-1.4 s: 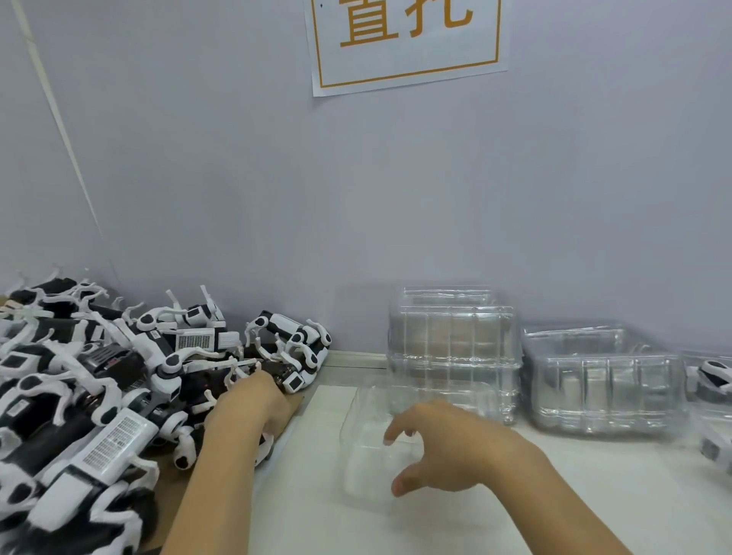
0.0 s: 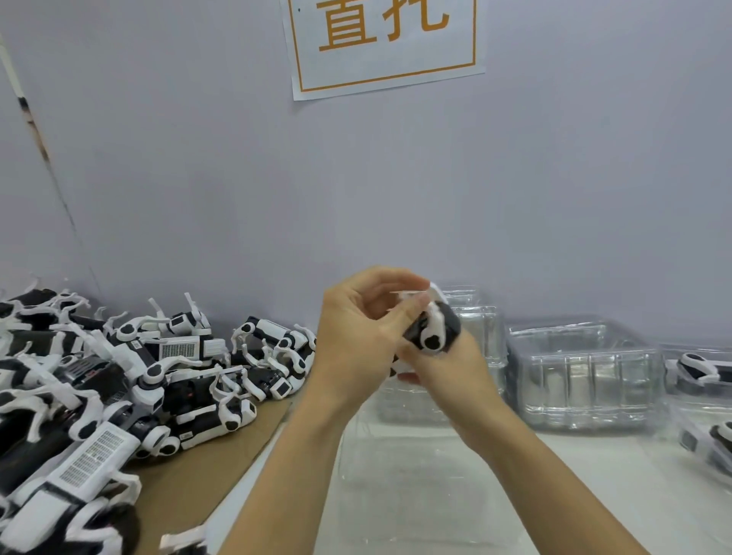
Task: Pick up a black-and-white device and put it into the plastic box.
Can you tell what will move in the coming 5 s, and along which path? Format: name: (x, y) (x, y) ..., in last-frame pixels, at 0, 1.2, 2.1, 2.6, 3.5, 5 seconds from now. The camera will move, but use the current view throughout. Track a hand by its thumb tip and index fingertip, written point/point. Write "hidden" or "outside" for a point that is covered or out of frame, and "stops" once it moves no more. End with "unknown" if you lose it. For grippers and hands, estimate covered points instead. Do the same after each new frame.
clear plastic box: (417, 481) (417, 481) (417, 481) (429, 476) stops
black-and-white robot dog toy: (427, 327) (394, 326) (408, 338) (406, 382) (404, 405) (408, 429)
left hand: (425, 296)/(428, 285) (376, 314)/(369, 263) (361, 307)/(384, 305) (372, 403)/(389, 408) (378, 412)/(394, 408) (383, 411)/(393, 398)
right hand: (391, 339)/(396, 314) (407, 349)/(403, 298) (404, 347)/(393, 307) (402, 391)/(385, 360) (417, 409)/(384, 391) (398, 427)/(366, 408)

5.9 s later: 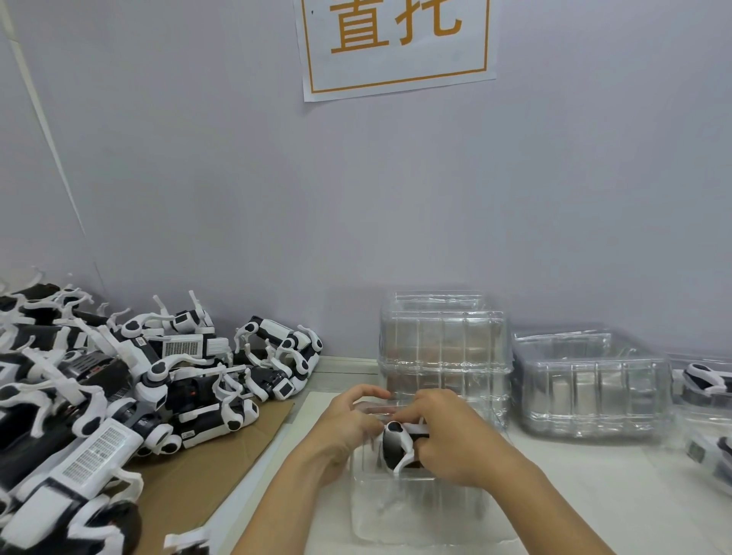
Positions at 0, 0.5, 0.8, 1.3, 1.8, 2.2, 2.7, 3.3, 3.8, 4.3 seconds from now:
black-and-white robot dog toy: (414, 445) (420, 448) (414, 450) (414, 450) (428, 444) (449, 443) (454, 449) (449, 453) (435, 446) (428, 447)
left hand: (370, 441)/(388, 406) (378, 441)/(394, 405) (383, 437)/(394, 405) (372, 440)/(393, 408) (369, 420)/(391, 406) (464, 435)/(479, 418) (459, 424)/(471, 414) (479, 431)/(477, 427) (448, 406)/(452, 397) (380, 410)/(399, 408)
right hand: (393, 442)/(385, 443) (398, 437)/(386, 436) (381, 452)/(369, 431) (390, 434)/(380, 428) (476, 429)/(491, 413) (475, 431)/(490, 412) (479, 427)/(485, 413) (472, 426)/(483, 415) (475, 427)/(483, 416) (482, 429)/(479, 402)

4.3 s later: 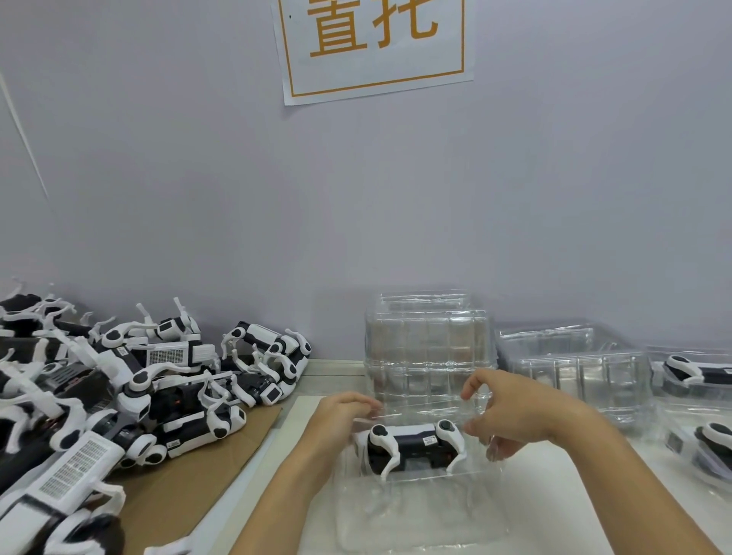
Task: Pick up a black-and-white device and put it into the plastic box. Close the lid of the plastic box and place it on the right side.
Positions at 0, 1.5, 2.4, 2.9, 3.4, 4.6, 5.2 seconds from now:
clear plastic box: (421, 474) (538, 470) (639, 468) (696, 451) stops
black-and-white robot dog toy: (414, 447) (559, 452) (677, 454) (712, 432) (710, 447) stops
stack of nested clear plastic boxes: (428, 331) (428, 331) (428, 331) (428, 331) (428, 331) (426, 333) (426, 297)
left hand: (367, 412)/(386, 409) (367, 396)/(392, 414) (363, 403)/(379, 410) (363, 405)/(380, 412) (363, 404)/(381, 411) (376, 389)/(381, 396) (372, 346)/(375, 353)
right hand: (467, 428)/(464, 401) (393, 404)/(380, 384) (493, 420)/(483, 420) (574, 401)/(586, 429) (446, 360)/(446, 307) (449, 341)/(437, 332) (460, 304)/(453, 295)

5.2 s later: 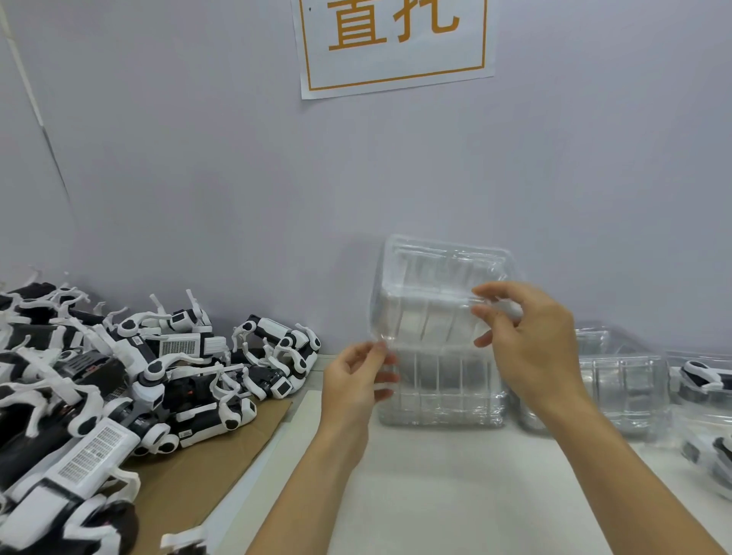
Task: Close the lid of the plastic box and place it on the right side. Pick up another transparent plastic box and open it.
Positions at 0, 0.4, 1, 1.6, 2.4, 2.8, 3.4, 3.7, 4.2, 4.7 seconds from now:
stack of nested clear plastic boxes: (443, 294) (402, 289) (406, 301) (357, 281) (394, 331) (409, 318) (442, 315) (441, 315) (441, 307) (441, 307)
clear plastic box: hidden hidden hidden (564, 252) (573, 262) (586, 262) (627, 240) (613, 170) (440, 383) (441, 468)
left hand: (386, 343)/(388, 349) (391, 281)/(401, 280) (371, 277)/(396, 275) (312, 281)/(327, 270) (377, 365)/(373, 355) (391, 347)/(372, 370) (407, 355)/(406, 331) (398, 356)/(403, 335) (314, 341)/(321, 334) (376, 390)/(380, 386)
right hand: (477, 302)/(471, 292) (449, 294)/(445, 298) (442, 311)/(433, 305) (578, 281)/(567, 276) (592, 293)/(577, 286) (600, 294)/(590, 287) (637, 277)/(621, 267) (638, 213)/(621, 208) (474, 367)/(471, 364) (435, 488)/(443, 470)

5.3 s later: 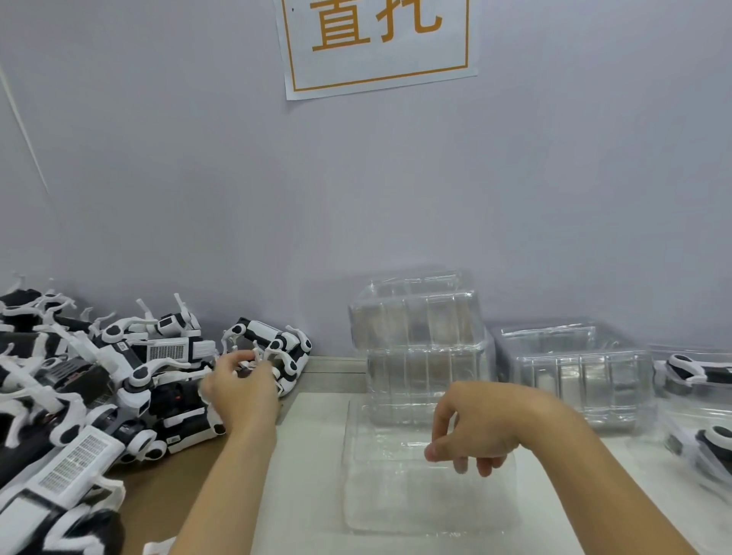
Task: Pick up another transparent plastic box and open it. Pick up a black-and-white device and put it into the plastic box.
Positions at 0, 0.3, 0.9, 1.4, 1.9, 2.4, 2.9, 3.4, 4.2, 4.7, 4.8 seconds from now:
black-and-white robot dog toy: (194, 426) (193, 427) (200, 431) (350, 360) (422, 331) (417, 320) (428, 341) (394, 407) (394, 416) stops
left hand: (261, 366)/(256, 352) (250, 397)/(237, 381) (234, 359)/(239, 348) (341, 285)/(327, 276) (350, 268)/(354, 264) (397, 309)/(403, 278) (370, 324)/(380, 325) (363, 409)/(381, 403) (372, 386)/(385, 399) (379, 402)/(394, 407) (378, 403)/(390, 408)
right hand: (419, 445)/(433, 450) (417, 445)/(432, 447) (417, 441)/(432, 448) (342, 384)/(358, 346) (406, 311)/(414, 291) (399, 342)/(395, 290) (417, 362)/(411, 333) (394, 421)/(384, 392) (387, 427)/(382, 422) (388, 434)/(389, 413) (389, 434)/(389, 412)

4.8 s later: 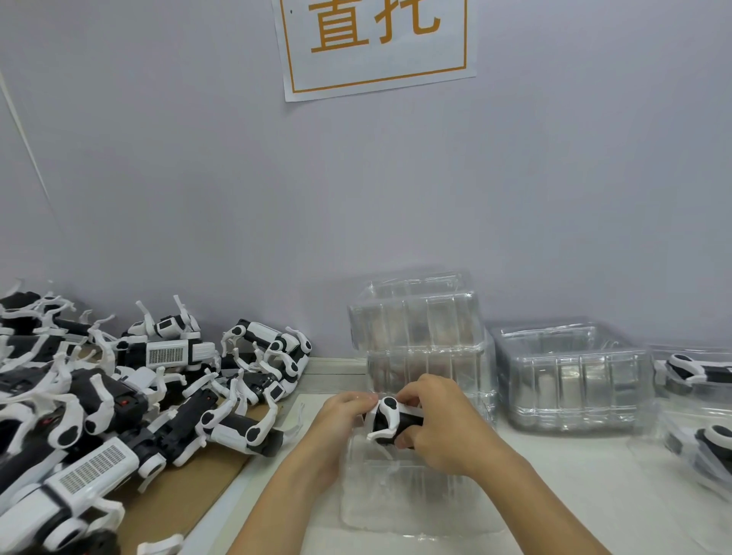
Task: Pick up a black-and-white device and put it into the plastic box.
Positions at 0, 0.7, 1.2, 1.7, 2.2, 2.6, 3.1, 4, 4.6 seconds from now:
black-and-white robot dog toy: (397, 421) (400, 430) (398, 439) (398, 442) (394, 445) (415, 439) (418, 438) (400, 443) (406, 441)
left hand: (378, 404)/(390, 410) (375, 418)/(382, 407) (371, 430)/(376, 406) (369, 430)/(378, 407) (369, 431)/(379, 407) (369, 430)/(377, 408) (369, 429)/(377, 408) (365, 433)/(380, 405) (359, 425)/(380, 403)
right hand: (390, 436)/(389, 414) (394, 437)/(389, 404) (395, 439)/(388, 405) (369, 421)/(367, 398) (361, 433)/(361, 425) (417, 416)/(410, 397) (449, 441)/(442, 417) (371, 434)/(367, 419) (384, 425)/(371, 410)

